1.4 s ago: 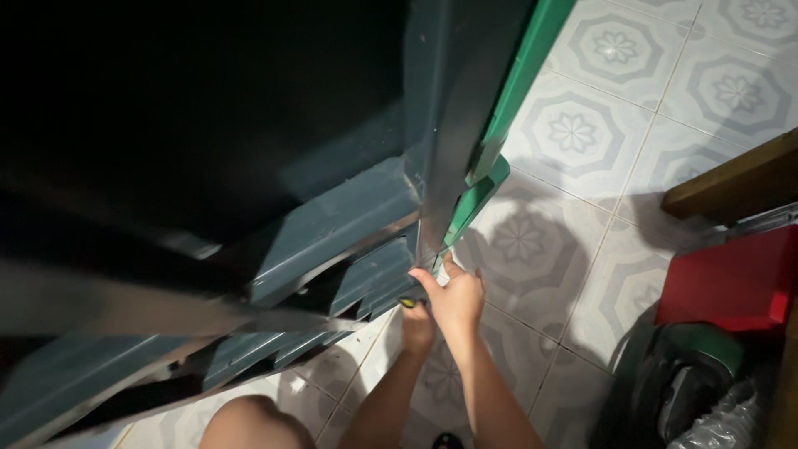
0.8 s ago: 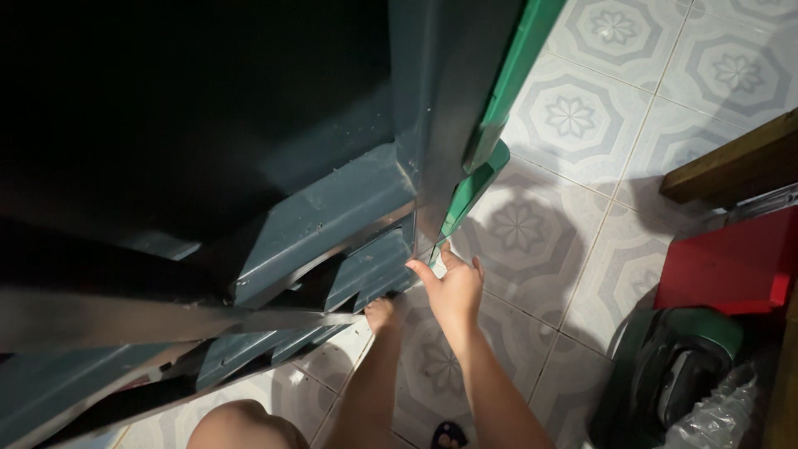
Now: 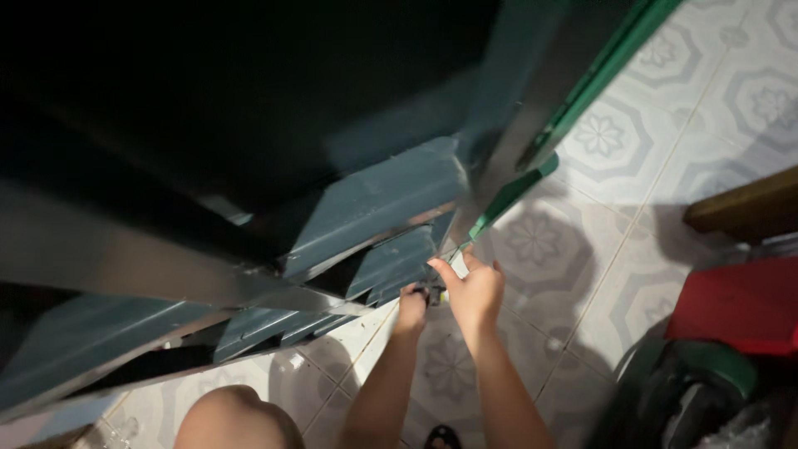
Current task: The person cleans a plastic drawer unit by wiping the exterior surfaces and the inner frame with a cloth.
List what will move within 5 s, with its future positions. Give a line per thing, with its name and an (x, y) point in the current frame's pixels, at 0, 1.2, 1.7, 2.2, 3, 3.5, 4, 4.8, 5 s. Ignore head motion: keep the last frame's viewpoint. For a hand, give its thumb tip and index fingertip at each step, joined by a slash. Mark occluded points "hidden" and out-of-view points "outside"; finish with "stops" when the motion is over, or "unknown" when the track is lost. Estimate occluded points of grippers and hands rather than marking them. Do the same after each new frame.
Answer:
grey and yellow cloth: (429, 294) (423, 293) (407, 311) (386, 305) (365, 345) (349, 374) (174, 364) (368, 323) (384, 317)
dark teal plastic drawer unit: (305, 200) (305, 200) (305, 200) (305, 200) (305, 200) (305, 200) (305, 200) (294, 102) (311, 96)
left hand: (425, 286)/(414, 276) (426, 293)/(415, 290) (390, 295)/(386, 287) (383, 298)/(381, 293) (351, 335)/(343, 315) (316, 355)/(317, 351) (178, 383)/(169, 347) (353, 334)/(363, 296) (377, 317)/(384, 285)
right hand: (430, 260)/(457, 253) (429, 259)/(463, 242) (424, 260)/(455, 253) (424, 257)/(455, 244) (372, 312)/(386, 301) (352, 334)/(376, 335) (222, 283)/(308, 215) (410, 132)/(484, 80) (449, 154)/(507, 107)

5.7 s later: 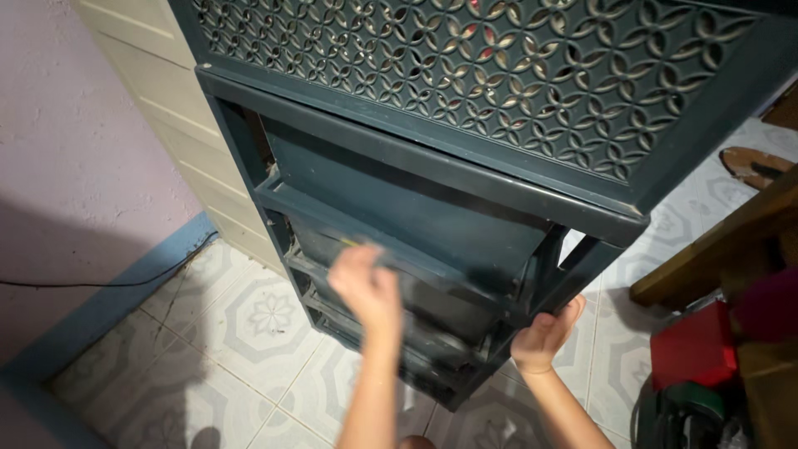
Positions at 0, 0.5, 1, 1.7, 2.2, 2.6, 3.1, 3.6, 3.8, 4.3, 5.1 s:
grey and yellow cloth: (359, 248) (523, 273) (319, 226) (284, 183) (268, 132) (284, 174) (282, 190) (322, 223) (271, 237) (299, 246) (285, 239)
left hand: (386, 272)/(386, 256) (544, 307)/(535, 281) (378, 235)/(376, 225) (272, 174)/(269, 159) (279, 147)/(268, 136) (278, 182)/(276, 170) (307, 197)/(303, 197) (340, 246)/(337, 237) (315, 242)/(297, 231) (338, 249)/(320, 242) (303, 243)/(286, 236)
right hand: (546, 314)/(551, 286) (526, 298)/(537, 284) (536, 301)/(537, 282) (526, 293)/(532, 276) (524, 290)/(531, 275) (526, 299)/(538, 275) (531, 308)/(539, 281) (531, 311)/(540, 283) (532, 312)/(537, 287) (533, 313)/(540, 283) (528, 305)/(536, 283)

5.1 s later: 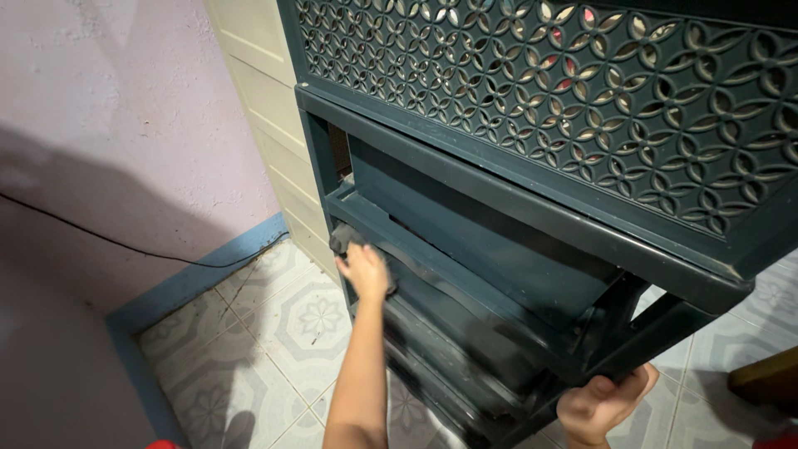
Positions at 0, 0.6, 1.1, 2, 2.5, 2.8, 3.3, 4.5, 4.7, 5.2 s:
grey and yellow cloth: (352, 243) (330, 232) (462, 348) (428, 326) (411, 314) (520, 411) (510, 411) (530, 321) (586, 327) (475, 347)
dark teal plastic drawer unit: (486, 243) (485, 237) (486, 249) (469, 255) (475, 248) (479, 245) (472, 248) (465, 229) (465, 223) (462, 223)
left hand: (368, 250)/(353, 241) (349, 243)/(348, 233) (460, 364)/(459, 358) (470, 377)/(469, 370) (412, 331)/(418, 319) (504, 410)/(516, 395) (502, 445)/(512, 435) (527, 338)/(524, 321) (594, 348)/(598, 326) (466, 357)/(470, 350)
right hand: (603, 376)/(617, 351) (607, 368)/(621, 351) (610, 388)/(626, 352) (604, 390)/(617, 354) (602, 395)/(616, 360) (602, 395)/(614, 360) (604, 400)/(615, 363) (585, 386)/(619, 359) (587, 376)/(619, 350) (540, 404)/(578, 391)

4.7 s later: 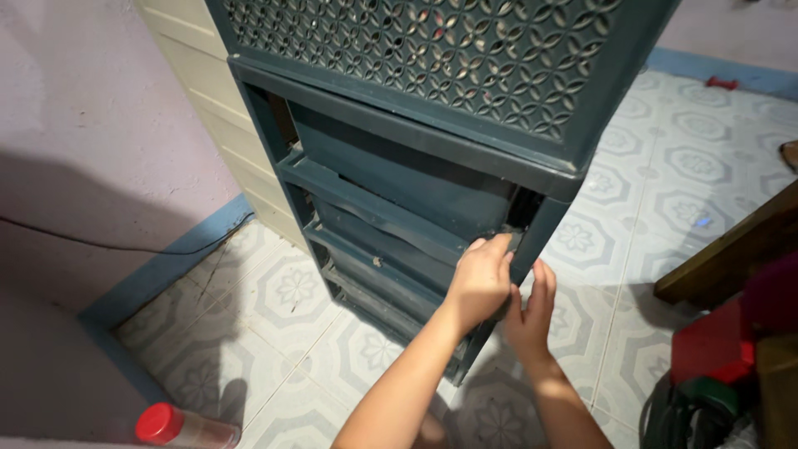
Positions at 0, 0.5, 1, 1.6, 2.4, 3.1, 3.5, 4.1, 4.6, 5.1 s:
grey and yellow cloth: (501, 239) (428, 282) (357, 258) (305, 225) (327, 261) (318, 310) (373, 301) (461, 286) (394, 259) (442, 279)
dark teal plastic drawer unit: (405, 175) (413, 180) (429, 190) (446, 186) (449, 196) (444, 189) (450, 175) (432, 182) (414, 169) (419, 182)
left hand: (507, 253)/(510, 238) (421, 291)/(424, 286) (373, 272)/(371, 272) (325, 234)/(317, 231) (329, 261)/(326, 260) (321, 301)/(313, 293) (322, 244)/(297, 220) (471, 308)/(476, 294) (424, 280)/(426, 274) (407, 293)/(408, 287)
right hand: (512, 284)/(534, 260) (483, 319)/(511, 303) (479, 307)/(484, 311) (482, 307)/(488, 309) (523, 279)/(522, 284) (526, 276)/(526, 283) (530, 277)/(528, 284) (529, 276)/(531, 275) (529, 271)/(527, 273) (528, 281)/(528, 280)

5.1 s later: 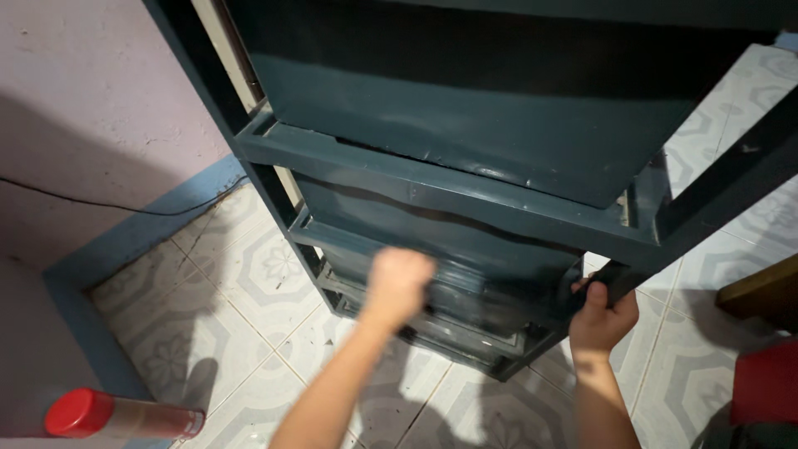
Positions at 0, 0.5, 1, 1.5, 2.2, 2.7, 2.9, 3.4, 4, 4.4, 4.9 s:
grey and yellow cloth: (471, 266) (528, 294) (354, 261) (524, 336) (490, 336) (332, 289) (330, 299) (376, 334) (316, 266) (300, 258) (327, 264)
dark teal plastic drawer unit: (449, 143) (444, 132) (445, 134) (437, 144) (436, 156) (450, 153) (436, 144) stops
left hand: (422, 281)/(424, 274) (554, 327)/(565, 315) (399, 272)/(370, 255) (539, 354)/(540, 343) (480, 347)/(487, 336) (329, 288)/(334, 281) (313, 307)/(313, 284) (365, 349)/(366, 323) (317, 282)/(313, 265) (307, 265)/(298, 254) (333, 271)/(325, 260)
right hand: (597, 279)/(593, 277) (603, 275)/(599, 274) (602, 279)/(599, 275) (601, 288)/(598, 281) (602, 294)/(603, 282) (589, 290)/(603, 282) (505, 324)/(531, 315) (392, 337)/(384, 326) (392, 349)/(388, 342) (407, 353)/(404, 345) (415, 359)/(411, 349)

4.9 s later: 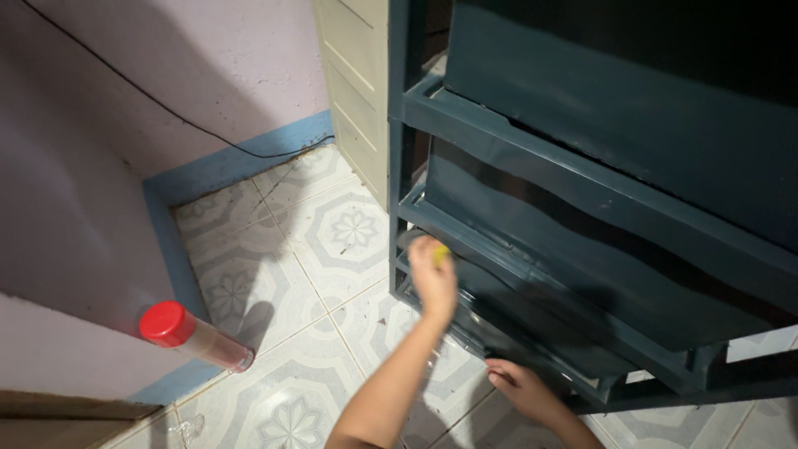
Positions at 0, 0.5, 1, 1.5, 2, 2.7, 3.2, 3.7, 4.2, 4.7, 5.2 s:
grey and yellow cloth: (440, 254) (468, 208) (597, 280) (475, 211) (578, 305) (499, 222) (463, 168) (404, 258) (432, 273) (461, 288) (610, 386)
left hand: (445, 263)/(440, 250) (458, 224)/(458, 211) (616, 324)/(624, 315) (486, 228)/(488, 216) (548, 302)/(569, 287) (494, 235)/(494, 210) (490, 193)/(488, 178) (409, 267)/(408, 251) (558, 375)/(561, 368) (454, 294)/(463, 285) (606, 388)/(621, 380)
right hand: (493, 376)/(488, 364) (540, 354)/(545, 332) (502, 363)/(506, 340) (534, 360)/(535, 346) (551, 367)/(542, 345) (591, 355)/(595, 325) (621, 340)/(631, 326) (543, 407)/(546, 383) (578, 364)/(574, 338) (587, 373)/(583, 364) (615, 424)/(623, 412)

